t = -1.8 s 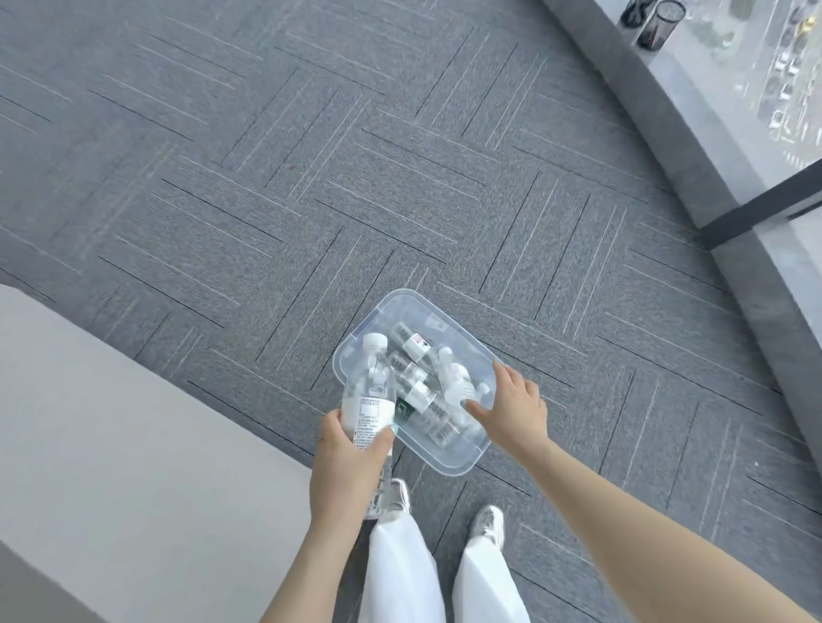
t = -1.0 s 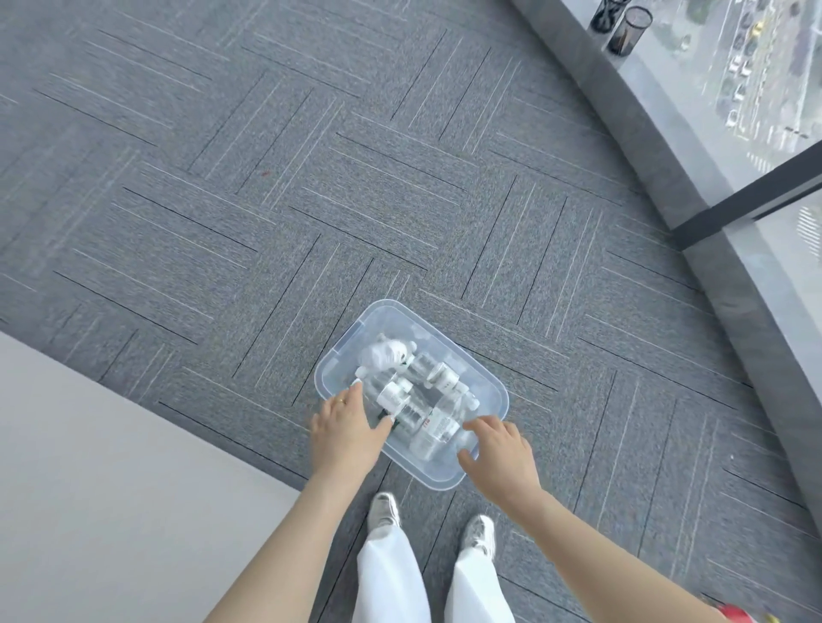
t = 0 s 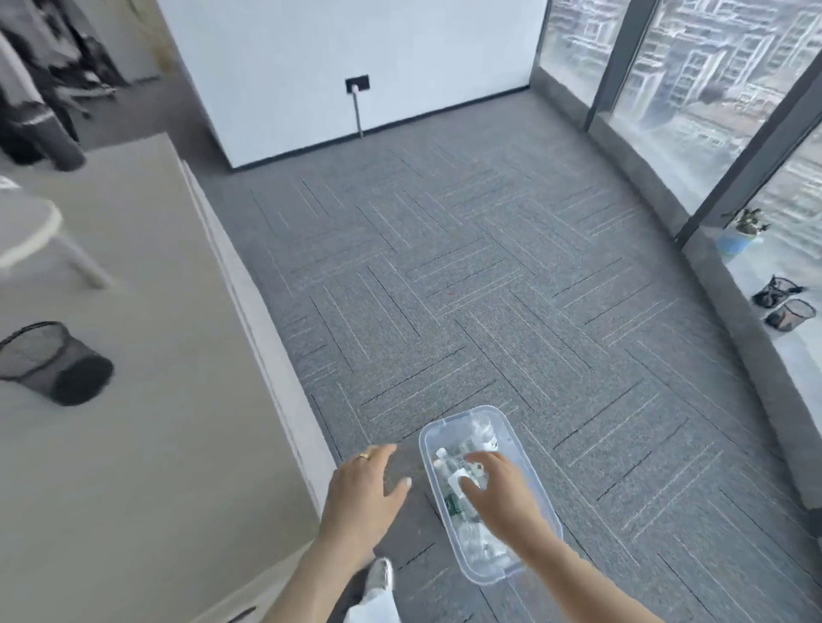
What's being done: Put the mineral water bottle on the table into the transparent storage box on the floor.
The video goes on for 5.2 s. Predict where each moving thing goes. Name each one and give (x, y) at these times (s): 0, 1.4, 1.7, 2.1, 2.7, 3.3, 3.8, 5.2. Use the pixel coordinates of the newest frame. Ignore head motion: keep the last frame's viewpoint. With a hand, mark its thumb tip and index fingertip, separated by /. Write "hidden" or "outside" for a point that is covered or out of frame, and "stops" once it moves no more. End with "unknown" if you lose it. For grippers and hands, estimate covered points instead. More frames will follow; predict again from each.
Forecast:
cylindrical bottle with grey cap: hidden outside outside outside outside outside outside (274, 610)
left hand: (409, 469)/(397, 433) outside outside outside outside outside outside outside/(320, 531)
right hand: (460, 475)/(460, 451) outside outside outside outside outside outside outside

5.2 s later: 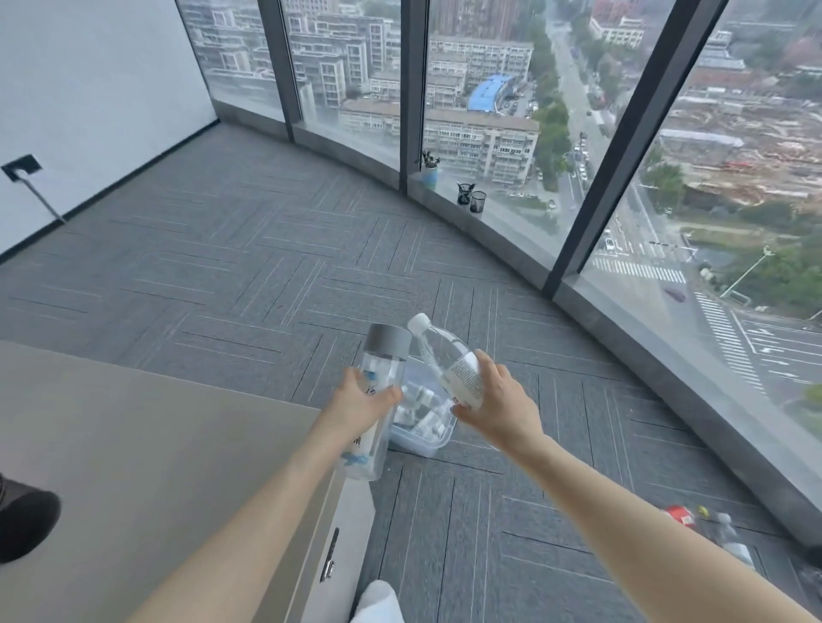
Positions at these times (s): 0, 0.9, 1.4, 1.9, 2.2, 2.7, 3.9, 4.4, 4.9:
cylindrical bottle with grey cap: (374, 402) (419, 344) (403, 358) (395, 365) (393, 350) hidden hidden hidden hidden
clear water bottle with white cap: (455, 366) (466, 296) (436, 328) (416, 333) (416, 333) hidden hidden hidden hidden
left hand: (402, 382)/(364, 364) (428, 334)/(407, 339) (406, 347)/(396, 355) (397, 351)/(386, 362) (397, 346)/(377, 356) (388, 343)/(378, 347) outside outside outside
right hand: (453, 404)/(478, 348) (468, 328)/(474, 306) (439, 351)/(445, 338) (422, 352)/(426, 339) (422, 353)/(424, 342) (411, 340)/(406, 334) outside outside outside

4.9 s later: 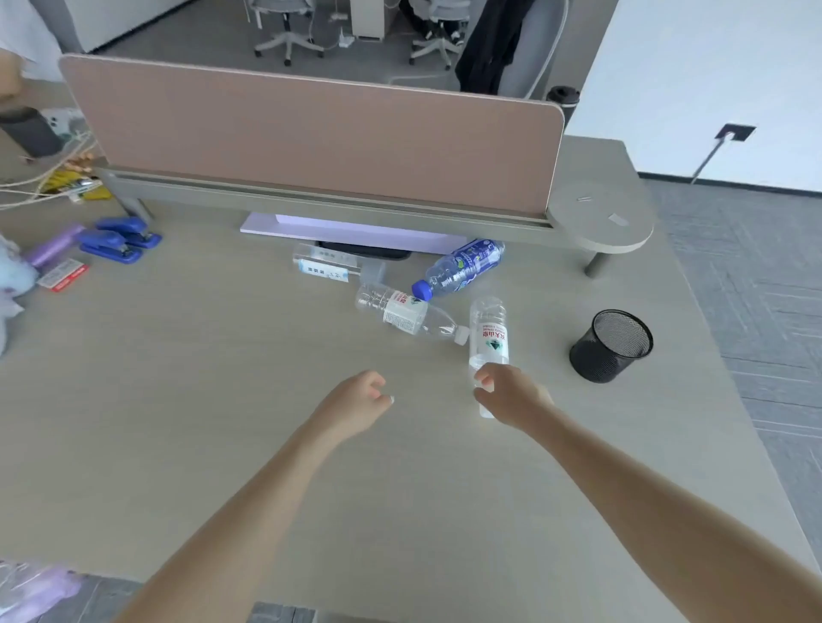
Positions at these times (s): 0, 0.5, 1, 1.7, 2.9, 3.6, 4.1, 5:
clear water bottle with red and white label: (408, 313) (408, 313) (405, 313) (402, 331) outside outside outside outside
clear water bottle with red and white label: (489, 347) (489, 347) (486, 338) (494, 366) outside outside outside outside
left hand: (388, 392)/(385, 380) (403, 334)/(410, 281) (400, 348)/(423, 293) (415, 362)/(426, 319) outside outside outside outside
right hand: (478, 387)/(474, 374) (465, 345)/(490, 315) (460, 346)/(505, 309) (480, 384)/(517, 337) outside outside outside outside

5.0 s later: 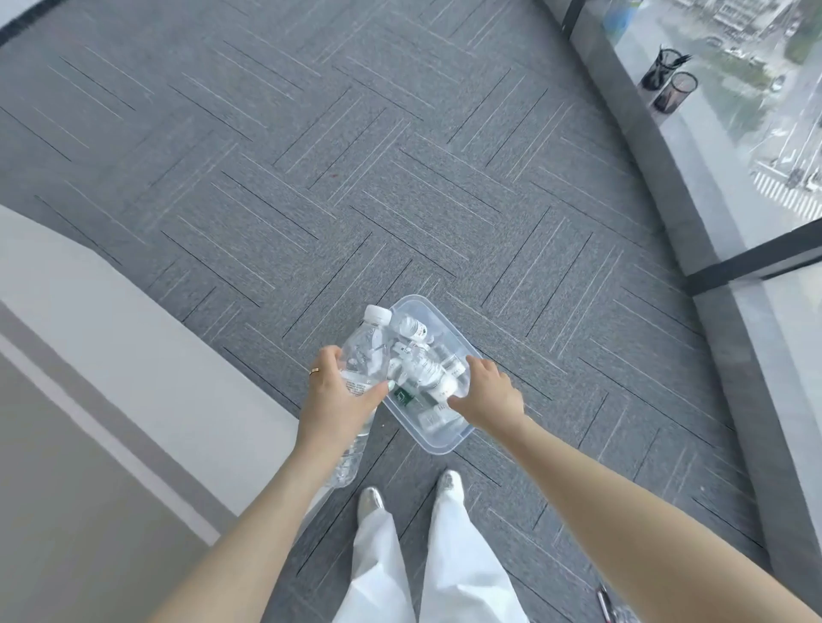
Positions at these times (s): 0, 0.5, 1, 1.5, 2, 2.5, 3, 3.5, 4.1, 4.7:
clear water bottle with red and white label: (356, 392) (403, 352) (418, 360) hidden hidden hidden hidden hidden hidden hidden
clear water bottle with red and white label: (433, 379) (453, 365) (453, 365) hidden hidden hidden hidden hidden hidden hidden
left hand: (386, 380)/(343, 349) (435, 358)/(407, 320) (413, 377)/(396, 340) (293, 455)/(282, 426) outside outside outside outside outside outside
right hand: (449, 395)/(469, 354) (477, 403)/(485, 375) (462, 408)/(468, 380) (390, 435)/(387, 404) outside outside outside outside outside outside

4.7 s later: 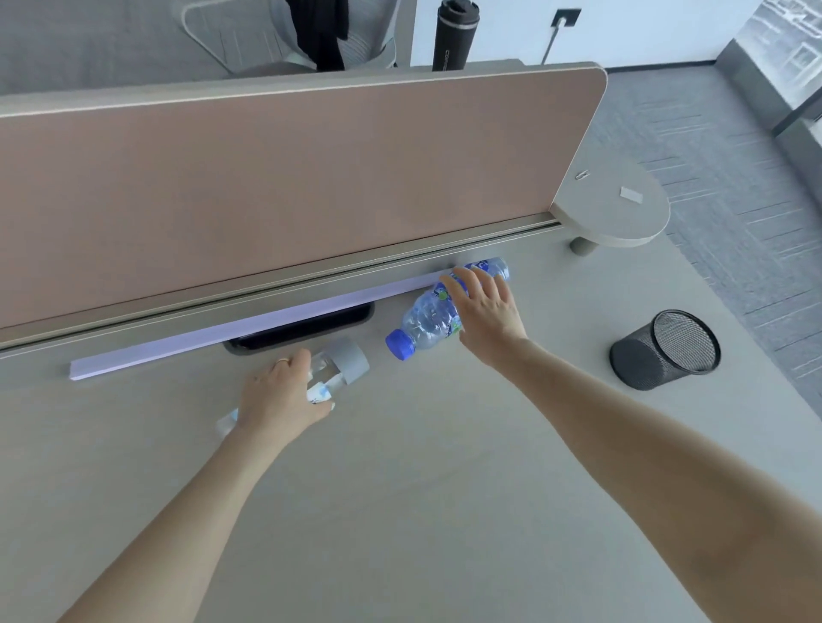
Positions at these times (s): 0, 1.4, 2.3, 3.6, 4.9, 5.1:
cylindrical bottle with grey cap: (295, 388) (499, 458) outside outside (709, 513) (707, 510)
blue-labelled bottle with blue cap: (447, 307) (678, 437) outside outside (807, 517) (807, 517)
left hand: (330, 393)/(302, 369) (624, 519)/(558, 488) outside outside outside outside
right hand: (471, 320)/(447, 271) (707, 502)/(760, 445) outside outside outside outside

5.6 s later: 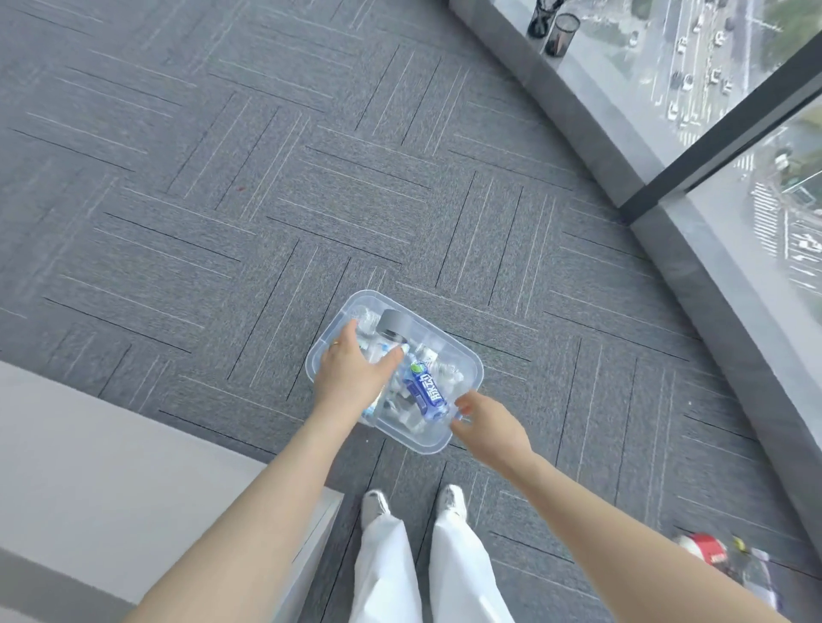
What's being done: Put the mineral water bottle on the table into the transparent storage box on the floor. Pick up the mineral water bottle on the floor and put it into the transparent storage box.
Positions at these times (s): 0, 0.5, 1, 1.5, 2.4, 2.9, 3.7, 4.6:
cylindrical bottle with grey cap: (379, 360) (373, 339) (373, 339) (373, 339) hidden hidden hidden hidden
clear water bottle with white label: (758, 581) (758, 581) (758, 581) (758, 581) (758, 581) (758, 581) (758, 581) outside
left hand: (400, 346)/(355, 319) (381, 400)/(371, 386) (477, 460)/(470, 441) outside/(697, 601) outside outside outside outside
right hand: (453, 415)/(454, 400) (464, 420)/(465, 404) (579, 503)/(580, 484) outside outside outside outside outside

